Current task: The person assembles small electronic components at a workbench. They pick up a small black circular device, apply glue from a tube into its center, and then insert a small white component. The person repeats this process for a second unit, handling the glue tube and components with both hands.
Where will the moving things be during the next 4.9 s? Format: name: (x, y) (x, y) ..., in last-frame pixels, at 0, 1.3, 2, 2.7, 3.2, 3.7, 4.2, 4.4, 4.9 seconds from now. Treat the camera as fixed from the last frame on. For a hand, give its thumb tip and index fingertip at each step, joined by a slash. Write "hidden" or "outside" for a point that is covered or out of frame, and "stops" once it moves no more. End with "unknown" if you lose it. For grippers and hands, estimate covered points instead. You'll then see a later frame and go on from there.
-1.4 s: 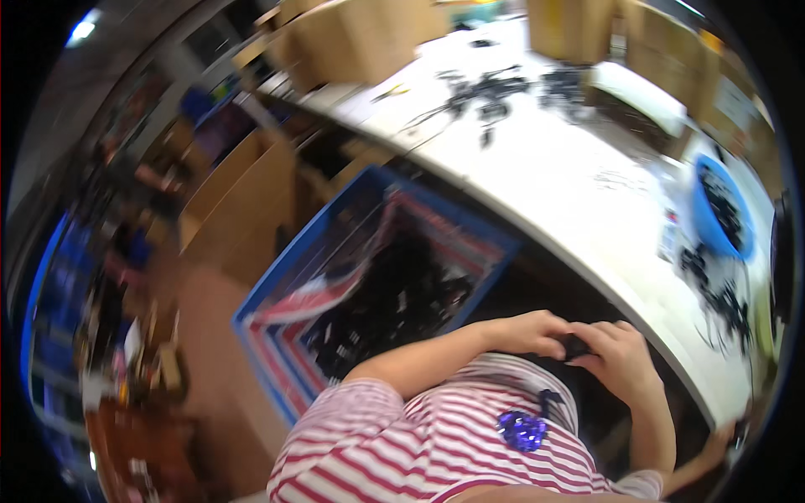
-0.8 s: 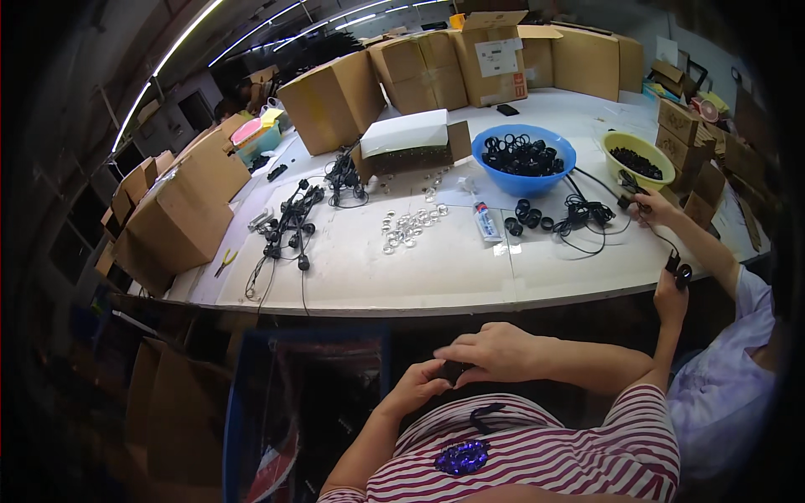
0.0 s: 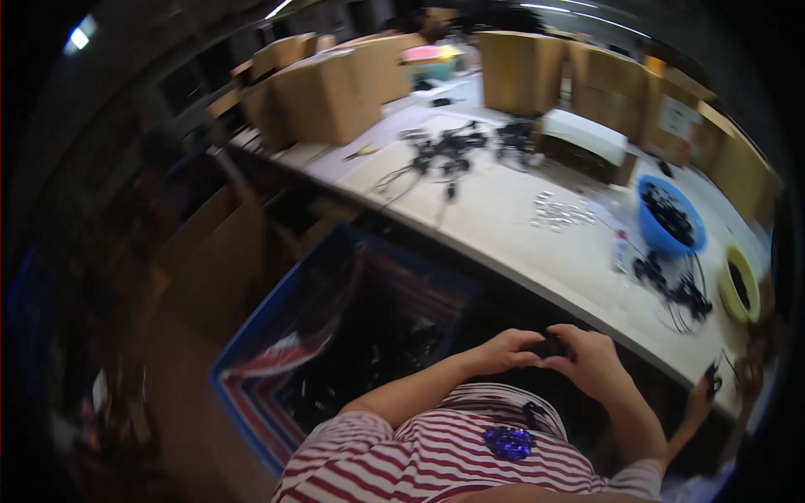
black gooseneck lamp with cable: (548, 348) (524, 311) (501, 324) (724, 261) (703, 271) (706, 277) stops
left hand: (537, 362)/(543, 354) (521, 304)/(529, 308) (509, 288)/(525, 280) (519, 322)/(528, 312) (494, 325)/(500, 316) (444, 198)/(438, 186) (444, 179)/(442, 177) (425, 164)/(420, 154) (428, 161)/(420, 158)
right hand: (546, 362)/(556, 338) (549, 353)/(547, 329) (531, 355)/(523, 357) (724, 274)/(729, 271) (706, 267)/(710, 273) (670, 226)/(668, 221) (548, 256)/(544, 253) (545, 259)/(541, 256) (540, 261)/(539, 258)

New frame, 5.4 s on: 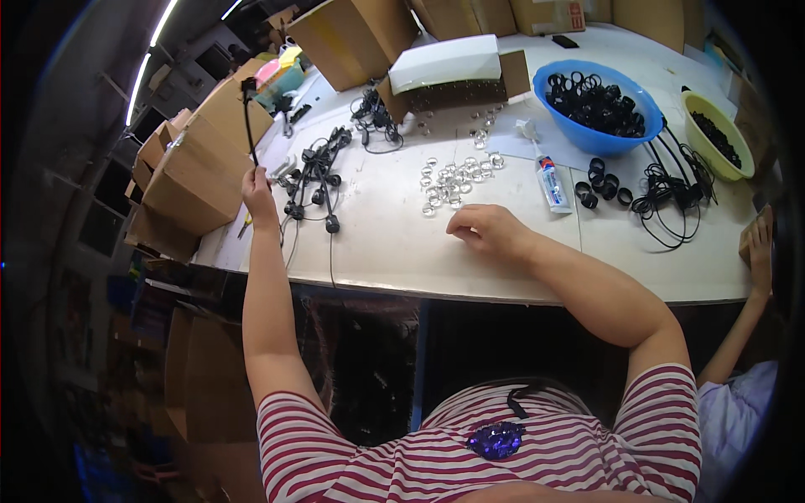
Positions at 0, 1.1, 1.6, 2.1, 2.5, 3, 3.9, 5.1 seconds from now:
black gooseneck lamp with cable and white LED: (252, 148) (423, 350) (460, 363) (448, 351) (430, 336) (497, 379) (509, 379) (512, 384)
left hand: (259, 167)/(266, 168) (358, 295)/(353, 282) (389, 315)/(421, 285) (386, 329)/(402, 289) (387, 342)/(407, 298) (503, 364)/(508, 331) (467, 338)/(471, 332) (475, 345)/(480, 342)
right hand: (460, 234)/(455, 231) (481, 346)/(488, 349) (496, 366)/(501, 377) (504, 358)/(504, 362) (520, 367)/(524, 361) (485, 336)/(482, 326) (493, 353)/(499, 347) (493, 344)/(492, 349)

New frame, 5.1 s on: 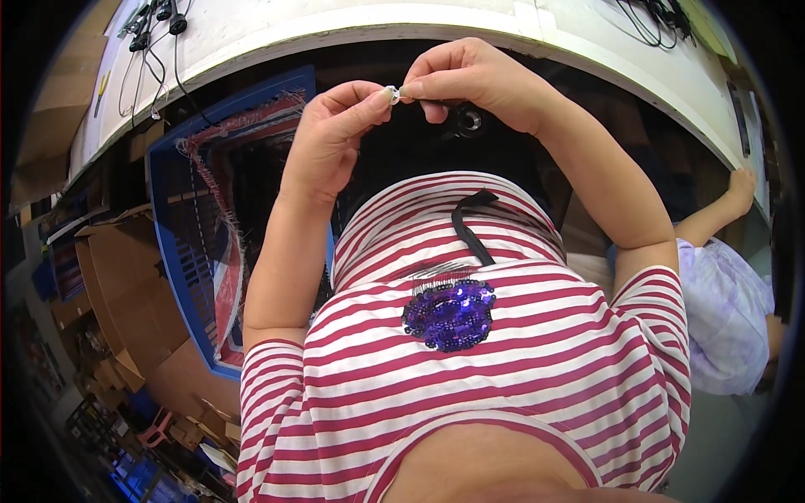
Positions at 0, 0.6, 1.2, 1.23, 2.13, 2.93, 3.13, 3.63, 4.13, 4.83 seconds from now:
black gooseneck lamp with cable and white LED: (467, 121) (464, 95) (465, 107) (465, 109) (448, 111) (360, 89) (351, 105) (353, 120) (336, 96) (368, 124)
white glue tube: outside outside outside outside outside outside outside outside (412, 121) (436, 161)
left hand: (382, 95)/(389, 94) (398, 90)/(405, 95) (397, 84)/(402, 87) (396, 84)/(401, 86) (380, 83)/(389, 85) (367, 93)/(368, 63) (383, 105)/(370, 97) (395, 126)/(383, 112) (393, 93)/(388, 72) (421, 134)/(414, 117)
right hand: (412, 89)/(410, 101) (431, 92)/(423, 82) (433, 102)/(434, 95) (430, 103)/(430, 96) (427, 91)/(415, 85) (405, 100)/(411, 88) (435, 48)/(422, 38) outside (412, 95)/(416, 93) (413, 122)/(434, 123)

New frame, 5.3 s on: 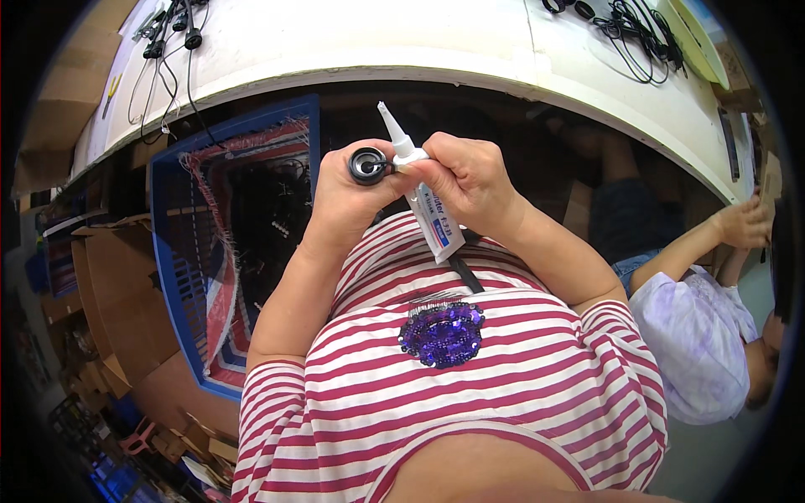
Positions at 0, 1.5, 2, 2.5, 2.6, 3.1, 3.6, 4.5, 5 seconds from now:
black gooseneck lamp with cable and white LED: (369, 166) (357, 152) (352, 168) (354, 163) (352, 159) (349, 135) (302, 136) (352, 129) (382, 176)
white glue tube: (429, 205) (505, 174) (475, 205) (436, 211) (445, 197) (465, 12) outside stops
left hand: (419, 178)/(411, 167) (403, 166)/(394, 149) (390, 178)/(387, 161) (384, 173)/(384, 157) (385, 170)/(384, 154) (363, 162)/(371, 114) (331, 153)/(315, 94) (359, 152)/(351, 80) (356, 196)/(386, 160)
right hand: (409, 167)/(431, 172) (451, 113)/(482, 180) (406, 144)/(421, 200) (386, 174)/(392, 202) (391, 159)/(392, 188) outside outside (382, 200)/(386, 200) (410, 170)/(405, 170)

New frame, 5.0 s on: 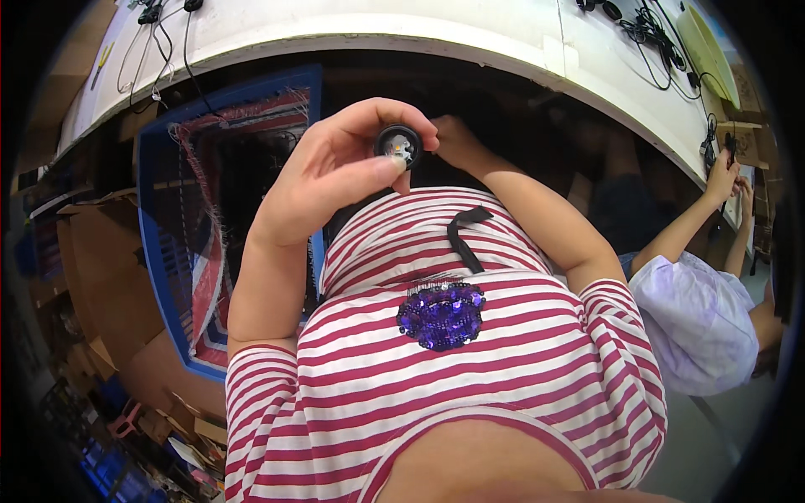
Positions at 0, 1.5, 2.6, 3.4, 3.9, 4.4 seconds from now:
black gooseneck lamp with cable and white LED: (400, 148) (326, 116) (384, 142) (396, 159) (393, 126) (364, 126)
left hand: (400, 165)/(428, 130) (361, 124)/(363, 81) (376, 142)/(405, 133) (390, 173)/(417, 158) (388, 154)/(412, 112) (368, 142)/(380, 115)
right hand: (420, 145)/(415, 145) (403, 167)/(395, 159) (419, 160)/(411, 154) (419, 155)/(413, 150) (417, 151)/(410, 144) outside

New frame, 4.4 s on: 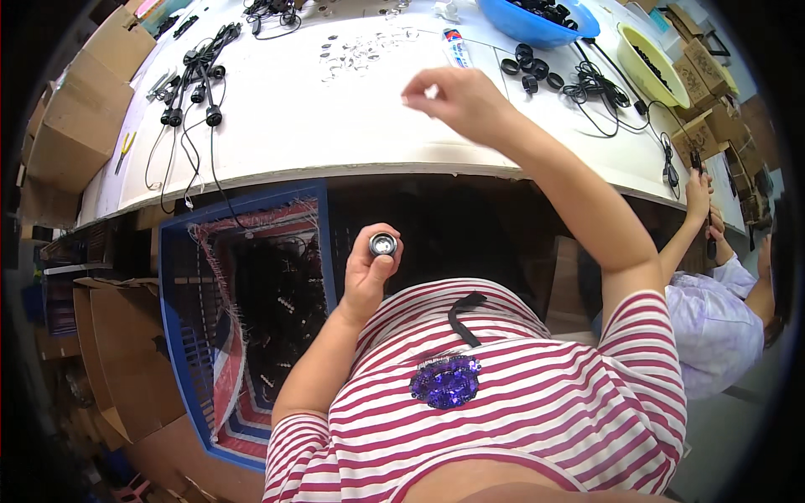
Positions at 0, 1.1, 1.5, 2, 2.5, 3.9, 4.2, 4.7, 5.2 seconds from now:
black gooseneck lamp with cable and white LED: (382, 246) (358, 199) (392, 200) (372, 218) (361, 219) (430, 244) (435, 243) (412, 246) (403, 242)
small clear lens: hidden (389, 108) (398, 193) (372, 213) (360, 213) hidden hidden hidden hidden
black ring cap: hidden hidden hidden (512, 69) (429, 124) (443, 234) (452, 238) (437, 200) (406, 178)
left hand: (388, 261)/(393, 234) (368, 215)/(374, 196) (401, 214)/(402, 203) (384, 238)/(395, 211) (371, 238)/(383, 209) (427, 256)/(439, 236) (434, 251)/(441, 230) (406, 216)/(401, 225) (375, 194)/(385, 200)
right hand: (411, 108)/(411, 101) (390, 120)/(391, 108) (408, 203)/(391, 188) (512, 80)/(516, 59) (424, 118)/(417, 101) (450, 260)/(437, 224) (462, 261)/(448, 212) (437, 241)/(444, 203) (417, 222)/(420, 186)

